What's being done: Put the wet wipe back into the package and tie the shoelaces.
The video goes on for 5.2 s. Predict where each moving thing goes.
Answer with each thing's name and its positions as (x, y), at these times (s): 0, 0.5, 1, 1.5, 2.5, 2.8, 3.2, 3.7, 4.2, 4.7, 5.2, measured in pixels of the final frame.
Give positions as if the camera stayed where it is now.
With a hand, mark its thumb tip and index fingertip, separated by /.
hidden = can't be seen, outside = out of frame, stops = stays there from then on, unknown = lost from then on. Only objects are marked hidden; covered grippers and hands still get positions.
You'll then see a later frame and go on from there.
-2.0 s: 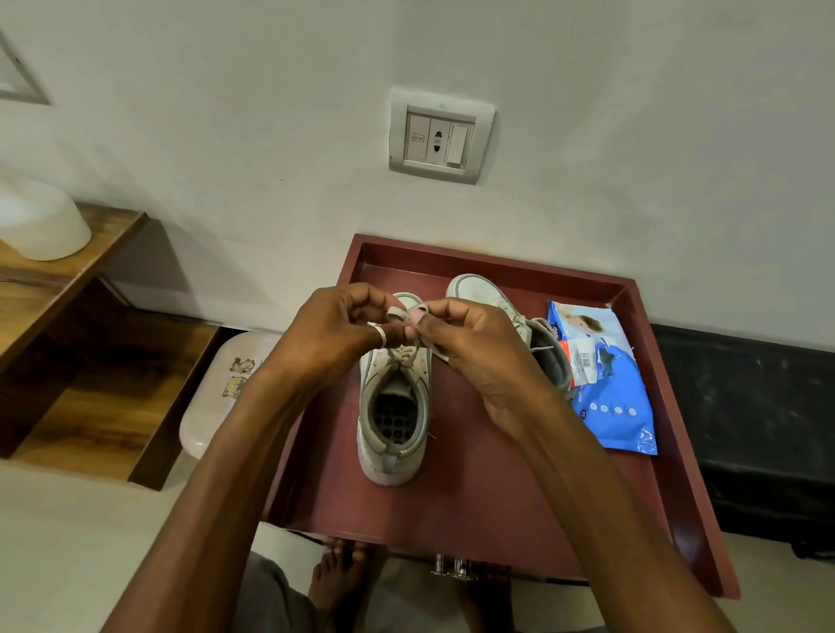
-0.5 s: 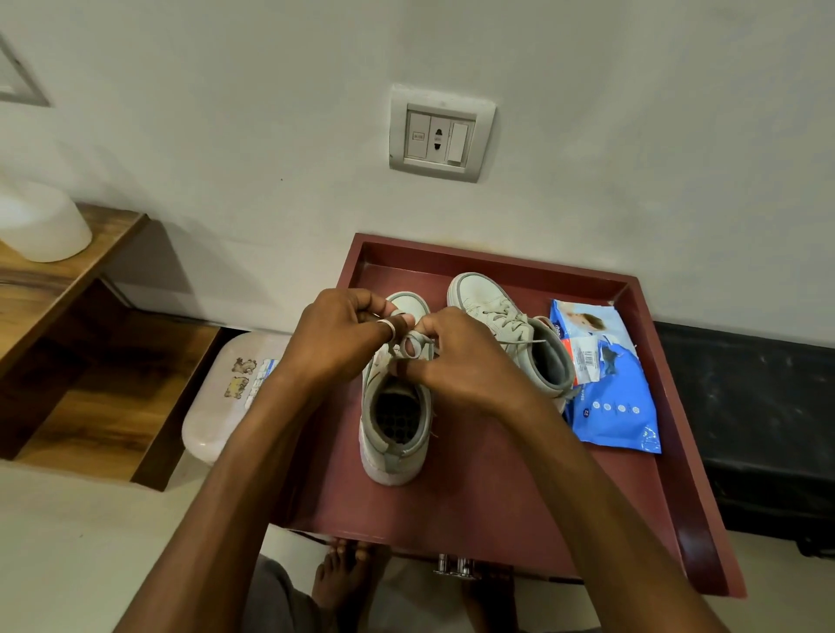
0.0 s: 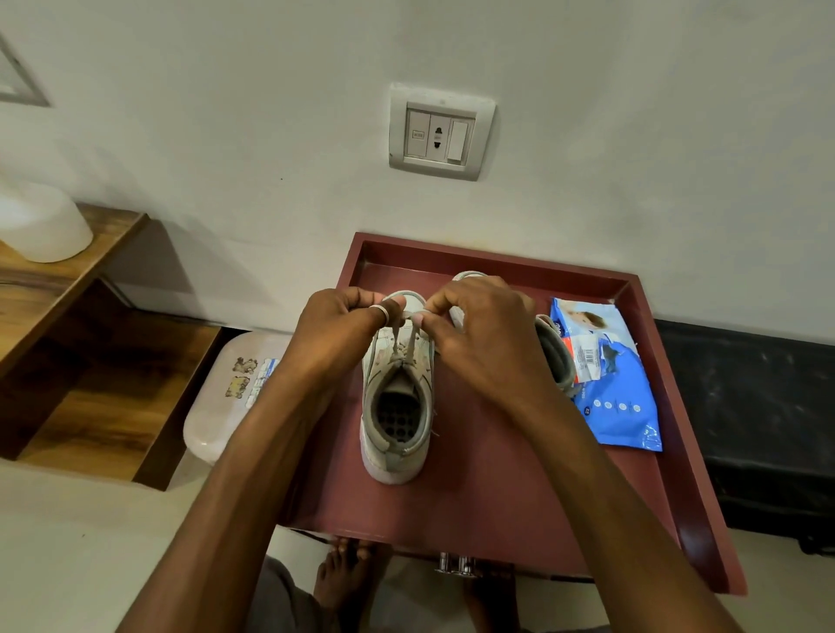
white lace-up sneaker: (398, 389) (396, 373) (392, 376) (391, 378) (393, 378) (385, 378) (373, 369) (372, 368) (384, 373) (400, 366) (400, 366)
white lace-up sneaker: (522, 345) (522, 345) (522, 345) (522, 345) (522, 345) (522, 345) (522, 345) (522, 345) (522, 345) (533, 352) (531, 383)
left hand: (400, 300)/(403, 317) (359, 313)/(349, 337) (333, 337)/(328, 360) (351, 343)/(335, 333) (388, 374)/(381, 348) (377, 370)/(376, 348) (358, 366)/(354, 348) (370, 372)/(350, 355) (405, 333)/(395, 299) (514, 349)/(500, 352) (488, 378)/(464, 375)
right hand: (413, 310)/(428, 317) (472, 327)/(483, 341) (480, 349)/(486, 357) (464, 343)/(480, 336) (407, 376)/(408, 350) (398, 367)/(406, 359) (376, 358)/(390, 354) (442, 353)/(438, 344) (524, 308)/(511, 305) (551, 349)/(563, 365) (501, 372)/(530, 388)

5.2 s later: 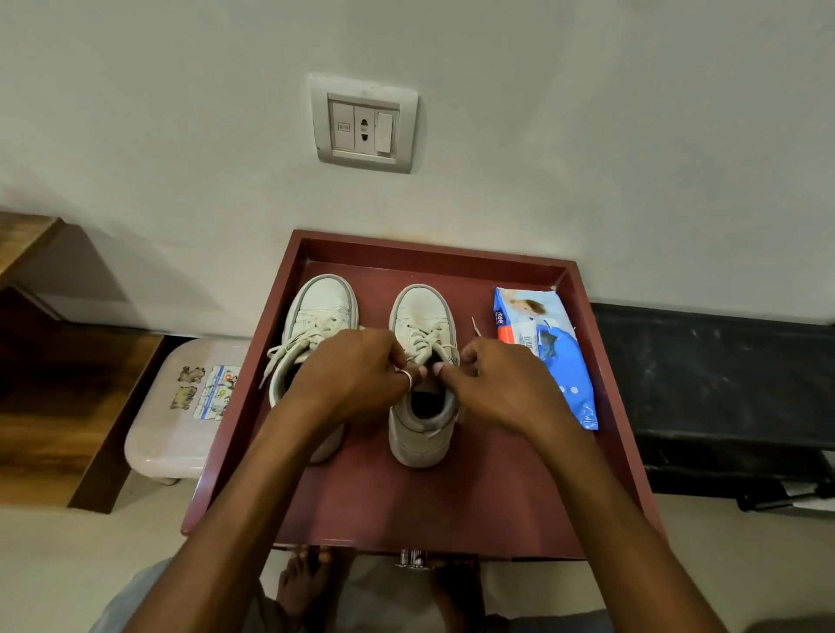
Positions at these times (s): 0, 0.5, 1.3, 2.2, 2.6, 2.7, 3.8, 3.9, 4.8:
white lace-up sneaker: (423, 373) (423, 389) (425, 390) (427, 390) (430, 392) (430, 393) (422, 383) (428, 386) (430, 389)
left hand: (421, 371)/(399, 369) (426, 393)/(408, 368) (428, 358)/(400, 377) (377, 304)/(378, 296) (430, 321)/(438, 288) (430, 323)/(434, 287) (396, 301)/(388, 314) (393, 299)/(384, 321) (421, 316)/(417, 352)
right hand: (436, 363)/(466, 377) (435, 377)/(454, 377) (431, 370)/(464, 386) (442, 374)/(460, 374) (443, 374)/(458, 373) (443, 374)/(458, 374) (444, 351)/(450, 354) (451, 359)/(459, 367) (494, 288)/(488, 318)

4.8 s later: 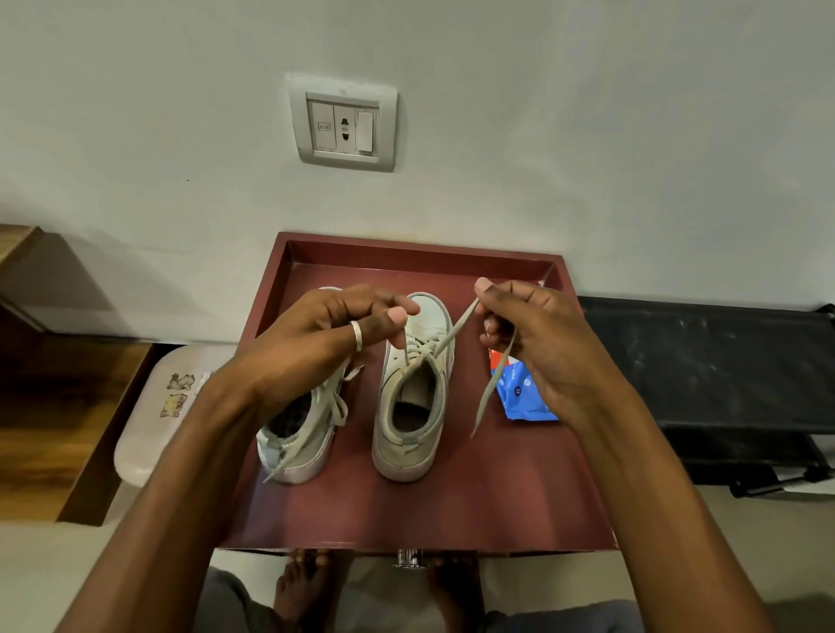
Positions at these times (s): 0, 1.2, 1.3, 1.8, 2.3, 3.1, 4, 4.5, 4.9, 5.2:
white lace-up sneaker: (412, 385) (430, 390) (431, 390) (432, 390) (432, 389) (437, 391) (432, 389) (433, 389) (423, 381) (415, 372)
left hand: (405, 313)/(402, 349) (436, 279)/(453, 283) (433, 267)/(449, 275) (421, 259)/(432, 254) (364, 270)/(366, 263) (428, 292)/(452, 317) (402, 281)/(399, 306) (372, 275)/(350, 317) (324, 288)/(304, 324) (308, 304)/(292, 316)
right hand: (478, 283)/(473, 313) (458, 241)/(445, 254) (467, 235)/(449, 247) (440, 269)/(436, 284) (496, 234)/(489, 277) (445, 268)/(426, 250) (440, 312)/(424, 299) (527, 282)/(523, 307) (598, 295)/(589, 323) (596, 305)/(606, 338)

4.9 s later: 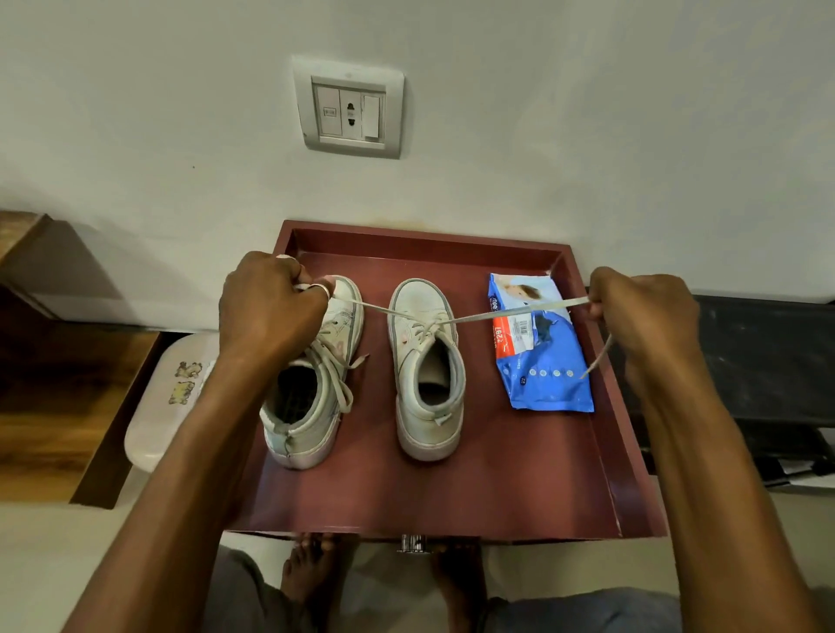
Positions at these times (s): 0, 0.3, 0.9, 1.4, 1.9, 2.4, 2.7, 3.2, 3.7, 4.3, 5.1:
white lace-up sneaker: (425, 368) (418, 359) (415, 358) stops
left hand: (327, 274)/(308, 310) (312, 291)/(296, 303) (381, 337)/(407, 305) (390, 340)/(397, 340) (409, 342)/(377, 356) (420, 291)/(434, 289) (423, 291)/(427, 284) (425, 305)/(429, 293) (422, 312)/(409, 277) (425, 315)/(416, 298) (425, 304)/(419, 301)
right hand: (602, 283)/(592, 312) (600, 294)/(610, 326) (460, 338)/(434, 310) (471, 337)/(452, 347) (452, 331)/(462, 352) (446, 300)/(434, 305) (435, 306)/(432, 295) (438, 303)/(432, 287) (436, 319)/(422, 303) (433, 296)/(422, 300) (430, 311)/(416, 315)

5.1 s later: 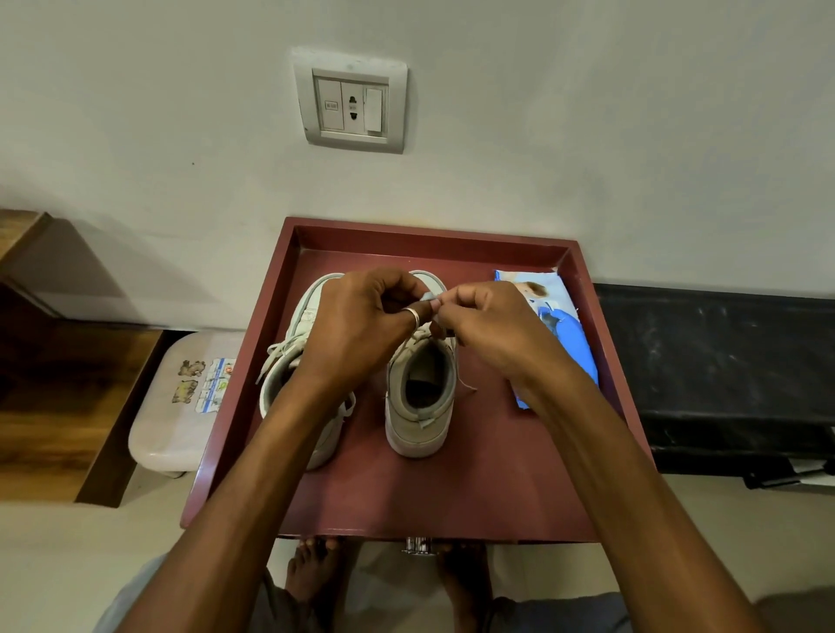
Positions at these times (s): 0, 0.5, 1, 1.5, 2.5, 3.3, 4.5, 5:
left hand: (434, 303)/(428, 300) (433, 299)/(421, 302) (425, 300)/(419, 310) (407, 292)/(407, 307) (367, 328)/(360, 334) (400, 328)/(412, 312) (306, 255)/(315, 249) (277, 326)/(305, 304)
right hand: (439, 310)/(425, 314) (431, 322)/(428, 336) (433, 326)/(438, 292) (455, 290)/(460, 299) (514, 327)/(506, 342) (441, 335)/(423, 312) (496, 274)/(487, 262) (372, 319)/(365, 307)

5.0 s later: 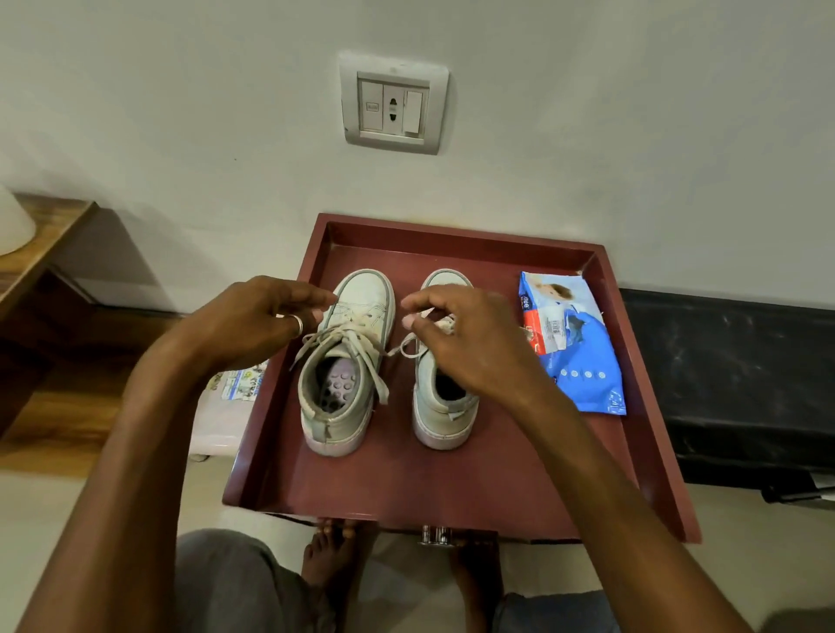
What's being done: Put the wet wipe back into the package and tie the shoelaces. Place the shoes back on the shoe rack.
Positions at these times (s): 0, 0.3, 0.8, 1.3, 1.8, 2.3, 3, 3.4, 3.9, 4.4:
white lace-up sneaker: (346, 362) (346, 363) (343, 363) (340, 363) (342, 364) (342, 370) (345, 360) (354, 358) (352, 358) (366, 362)
left hand: (314, 318)/(340, 297) (314, 339)/(337, 326) (286, 345)/(311, 349) (295, 352)/(323, 346) (282, 341)/(312, 339) (341, 376)/(309, 360) (379, 415)/(336, 361) (389, 412)/(345, 360) (387, 417)/(358, 375) (381, 419)/(371, 360)
right hand: (407, 314)/(400, 302) (354, 366)/(360, 317) (389, 344)/(382, 348) (371, 365)/(363, 332) (407, 359)/(397, 361) (432, 356)/(462, 342) (406, 410)/(454, 393) (412, 406)/(456, 348) (407, 406)/(438, 377) (416, 416)/(426, 364)

